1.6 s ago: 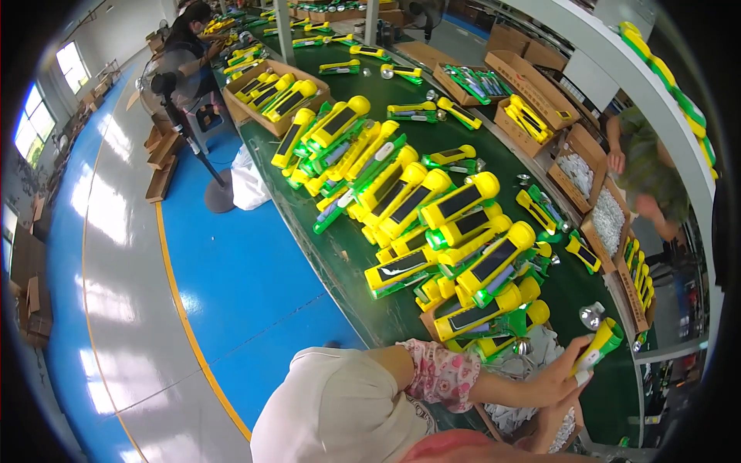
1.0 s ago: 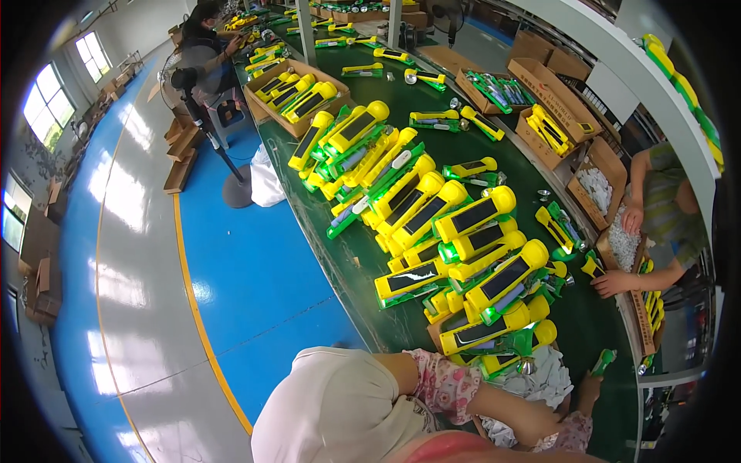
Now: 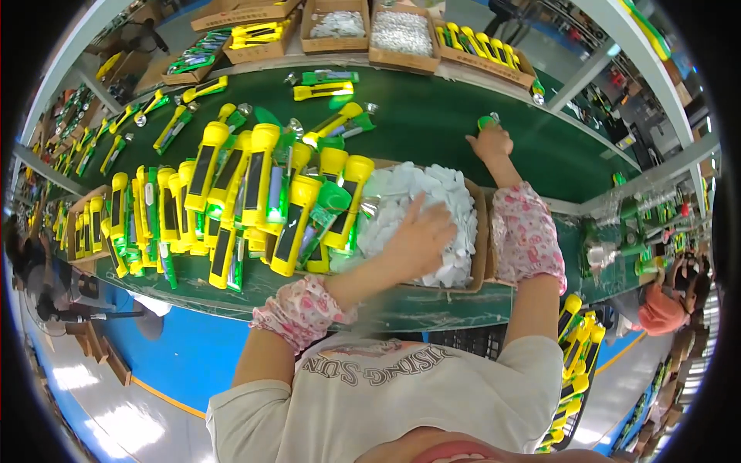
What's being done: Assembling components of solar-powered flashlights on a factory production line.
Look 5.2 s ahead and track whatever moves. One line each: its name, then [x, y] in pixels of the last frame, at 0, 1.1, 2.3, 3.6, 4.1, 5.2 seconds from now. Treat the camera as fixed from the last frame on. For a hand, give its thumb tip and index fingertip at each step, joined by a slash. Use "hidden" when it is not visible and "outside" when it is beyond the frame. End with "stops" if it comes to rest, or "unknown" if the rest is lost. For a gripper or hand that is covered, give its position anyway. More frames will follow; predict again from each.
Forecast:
green and yellow solar flashlight: [490, 130] [507, 161] stops
green and yellow solar flashlight: hidden [445, 243] [457, 219] [426, 190] [432, 190] [455, 166]
left hand: [439, 257]/[453, 230] [448, 200]/[475, 224] [441, 198]/[475, 207] [405, 169]/[429, 164] [411, 180]/[427, 159] [447, 195]/[438, 160]
right hand: [467, 136]/[486, 124] [476, 247]/[460, 214] [506, 244]/[510, 242] [481, 197]/[492, 186] [470, 191]/[475, 168] [466, 188]/[464, 169]

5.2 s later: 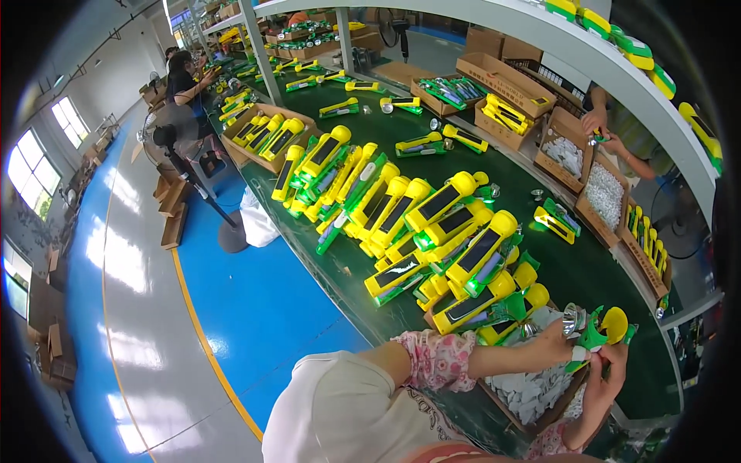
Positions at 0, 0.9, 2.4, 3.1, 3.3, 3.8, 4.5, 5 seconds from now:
green and yellow solar flashlight: [600, 339] [572, 321] [568, 322] [577, 327] [575, 331] [568, 333] [562, 360] [581, 344]
left hand: [583, 355]/[592, 329] [565, 307]/[574, 309] [574, 307]/[575, 310] [569, 349]/[584, 313] [571, 342]/[582, 314] [583, 337]/[581, 313] [581, 368]/[589, 327] [583, 360]/[587, 344]
right hand: [595, 358]/[604, 345] [583, 348]/[585, 331] [575, 353]/[581, 341] [579, 360]/[590, 345] [574, 361]/[590, 342] [554, 374]/[576, 351] [527, 380]/[543, 370] [574, 408]/[591, 390]

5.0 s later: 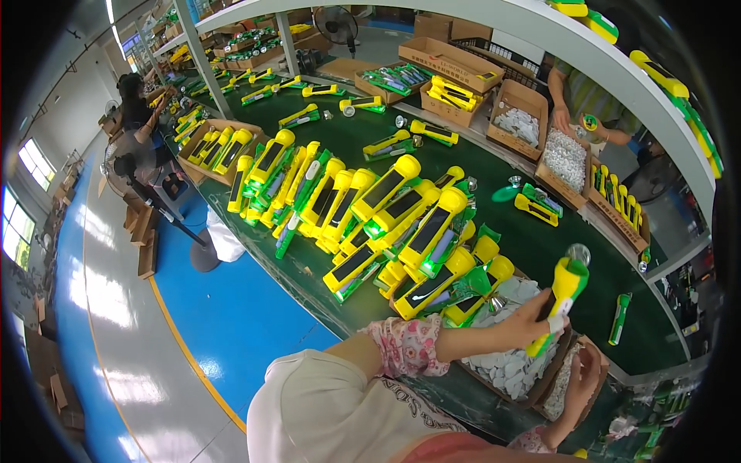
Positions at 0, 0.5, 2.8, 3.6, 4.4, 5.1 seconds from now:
green and yellow solar flashlight: [556, 307] [535, 287] [559, 296] [564, 302] [532, 282] [605, 303]
left hand: [561, 322]/[563, 305] [548, 278]/[550, 288] [547, 315]/[546, 276] [545, 324]/[555, 283] [535, 280]/[543, 279] [531, 348]/[544, 309]
right hand: [565, 371]/[580, 350] [568, 377]/[574, 371] [562, 311]/[581, 285] [561, 313]/[580, 284] [504, 331]/[548, 283] [574, 283]/[582, 292]

